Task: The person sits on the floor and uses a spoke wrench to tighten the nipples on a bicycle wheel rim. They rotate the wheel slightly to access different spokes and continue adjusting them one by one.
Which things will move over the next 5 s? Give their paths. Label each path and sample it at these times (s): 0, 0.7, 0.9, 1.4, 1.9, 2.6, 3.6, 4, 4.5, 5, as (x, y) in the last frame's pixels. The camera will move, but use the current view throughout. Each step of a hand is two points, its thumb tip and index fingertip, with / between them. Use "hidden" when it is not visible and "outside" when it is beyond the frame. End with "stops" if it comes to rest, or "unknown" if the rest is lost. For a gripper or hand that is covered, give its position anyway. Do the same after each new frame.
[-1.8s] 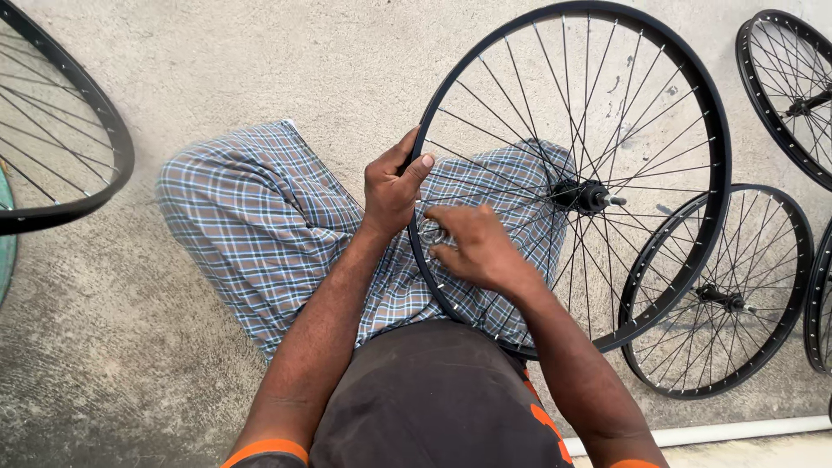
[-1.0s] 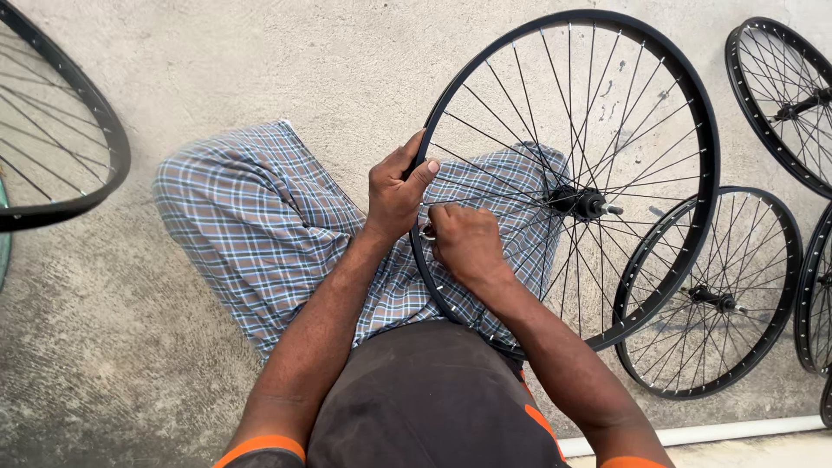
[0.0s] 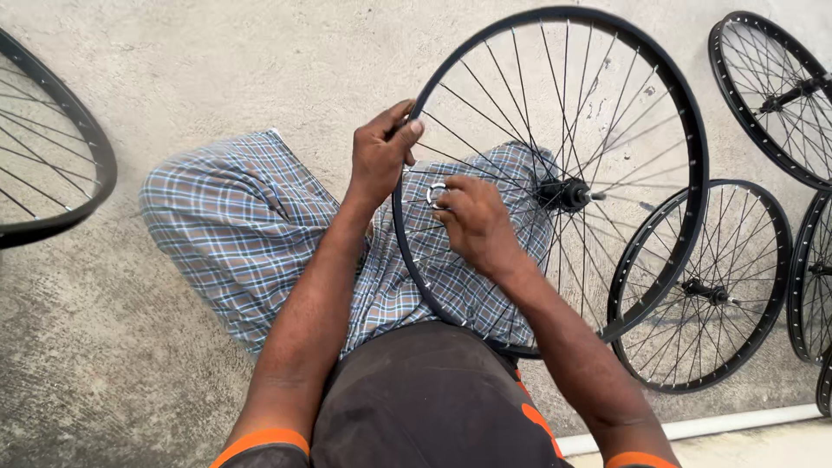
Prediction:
round silver spoke wrench: (438, 196) (417, 227) (411, 227) (404, 232) (404, 228) (406, 233) (412, 233) (412, 228) (431, 202) (420, 241)
left hand: (422, 130)/(415, 104) (405, 155)/(403, 129) (413, 160)/(403, 127) (403, 165)/(392, 133) (405, 166)/(394, 133) (409, 167)/(397, 134) (407, 166)/(396, 134) (411, 165)/(399, 133) (411, 149)/(403, 122) (409, 159)/(404, 130)
right hand: (437, 216)/(441, 207) (413, 238)/(415, 221) (422, 238)/(421, 221) (404, 247)/(404, 221) (423, 232)/(413, 215) (417, 239)/(417, 225) (412, 238)/(415, 215) (412, 243)/(405, 212) (428, 211)/(432, 203) (421, 256)/(421, 245)

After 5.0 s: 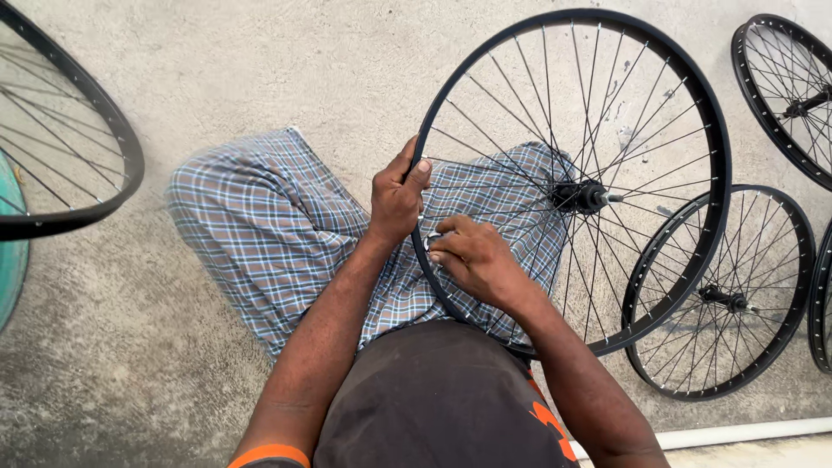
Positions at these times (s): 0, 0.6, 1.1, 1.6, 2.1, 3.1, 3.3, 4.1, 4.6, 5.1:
round silver spoke wrench: (435, 242) (439, 245) (433, 247) (436, 236) (437, 238) (436, 229) (436, 230) (433, 235) (440, 232) (419, 228)
left hand: (426, 161)/(422, 131) (432, 163)/(429, 134) (432, 164)/(428, 133) (439, 156)/(433, 126) (441, 157)/(434, 126) (418, 146)/(417, 124) (410, 155)/(411, 134) (419, 153)/(419, 132) stops
right hand: (436, 257)/(436, 246) (447, 246)/(441, 229) (442, 246)/(442, 239) (438, 248)/(442, 229) (437, 253)/(439, 224) (449, 235)/(442, 229) (444, 234)/(441, 227) (438, 232)/(437, 226) (441, 235)/(441, 226) (426, 228)/(422, 221)

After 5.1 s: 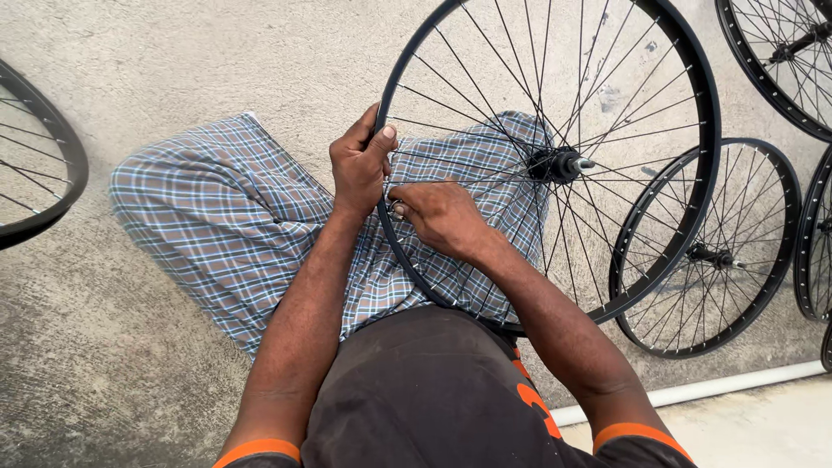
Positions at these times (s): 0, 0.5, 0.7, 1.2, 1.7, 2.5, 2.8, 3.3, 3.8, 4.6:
right hand: (403, 208)/(399, 201) (412, 223)/(404, 209) (406, 221)/(405, 199) (402, 220)/(400, 201) (407, 213)/(405, 204) (406, 234)/(405, 215) (407, 221)/(408, 211) (402, 222)/(402, 202) (405, 226)/(400, 199) (408, 220)/(393, 201)

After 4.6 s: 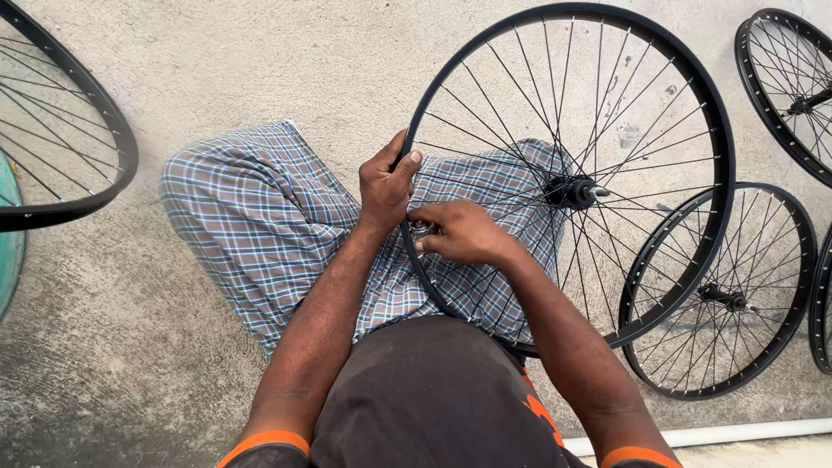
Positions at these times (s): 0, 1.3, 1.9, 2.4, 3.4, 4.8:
left hand: (417, 154)/(411, 128) (431, 158)/(421, 122) (441, 155)/(429, 121) (438, 156)/(427, 120) (435, 157)/(425, 125) (414, 144)/(415, 123)
right hand: (426, 237)/(413, 217) (433, 243)/(431, 230) (436, 238)/(435, 224) (433, 239)/(436, 220) (433, 242)/(435, 221) (428, 228)/(427, 221)

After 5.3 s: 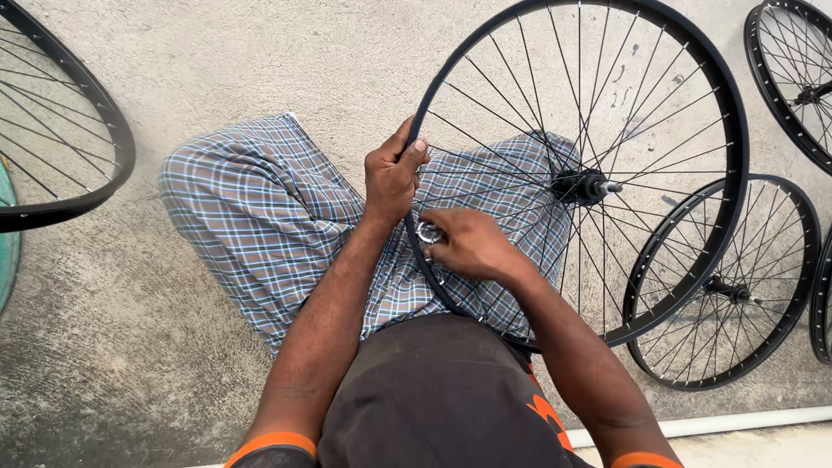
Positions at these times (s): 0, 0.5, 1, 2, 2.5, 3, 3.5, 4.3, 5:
round silver spoke wrench: (429, 231) (428, 234) (435, 238) (427, 234) (429, 228) (429, 228) (429, 232) (448, 203) (445, 240)
left hand: (422, 141)/(420, 114) (417, 147)/(414, 120) (420, 147)/(415, 119) (421, 144)/(416, 117) (421, 144)/(417, 118) (425, 144)/(420, 118) (428, 142)/(423, 115) (427, 132)/(424, 106) (438, 153)/(430, 118)
right hand: (434, 242)/(431, 230) (430, 254)/(430, 233) (431, 254)/(431, 228) (428, 238)/(433, 218) (430, 243)/(430, 219) (434, 244)/(429, 230) (436, 237)/(433, 223) (451, 207)/(450, 199) (448, 245)/(446, 227)

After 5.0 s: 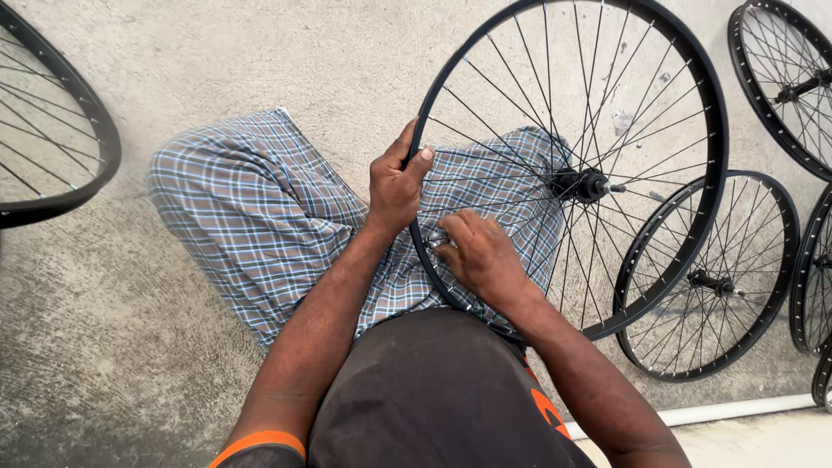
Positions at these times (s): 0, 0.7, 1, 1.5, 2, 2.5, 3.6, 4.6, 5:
round silver spoke wrench: (438, 239) (434, 242) (438, 241) (440, 244) (439, 239) (435, 234) (428, 231) (416, 221) (413, 226)
left hand: (430, 152)/(422, 118) (427, 152)/(418, 117) (429, 152)/(420, 119) (435, 156)/(423, 120) (433, 155)/(424, 121) (427, 152)/(418, 119) (428, 148)/(419, 114) (415, 137)/(410, 108) (418, 141)/(409, 110)
right hand: (441, 244)/(439, 226) (438, 255)/(433, 236) (434, 251)/(437, 236) (446, 264)/(442, 231) (446, 260)/(447, 245) (434, 254)/(432, 224) (444, 236)/(437, 227) (419, 223)/(415, 211) (424, 232)/(422, 219)

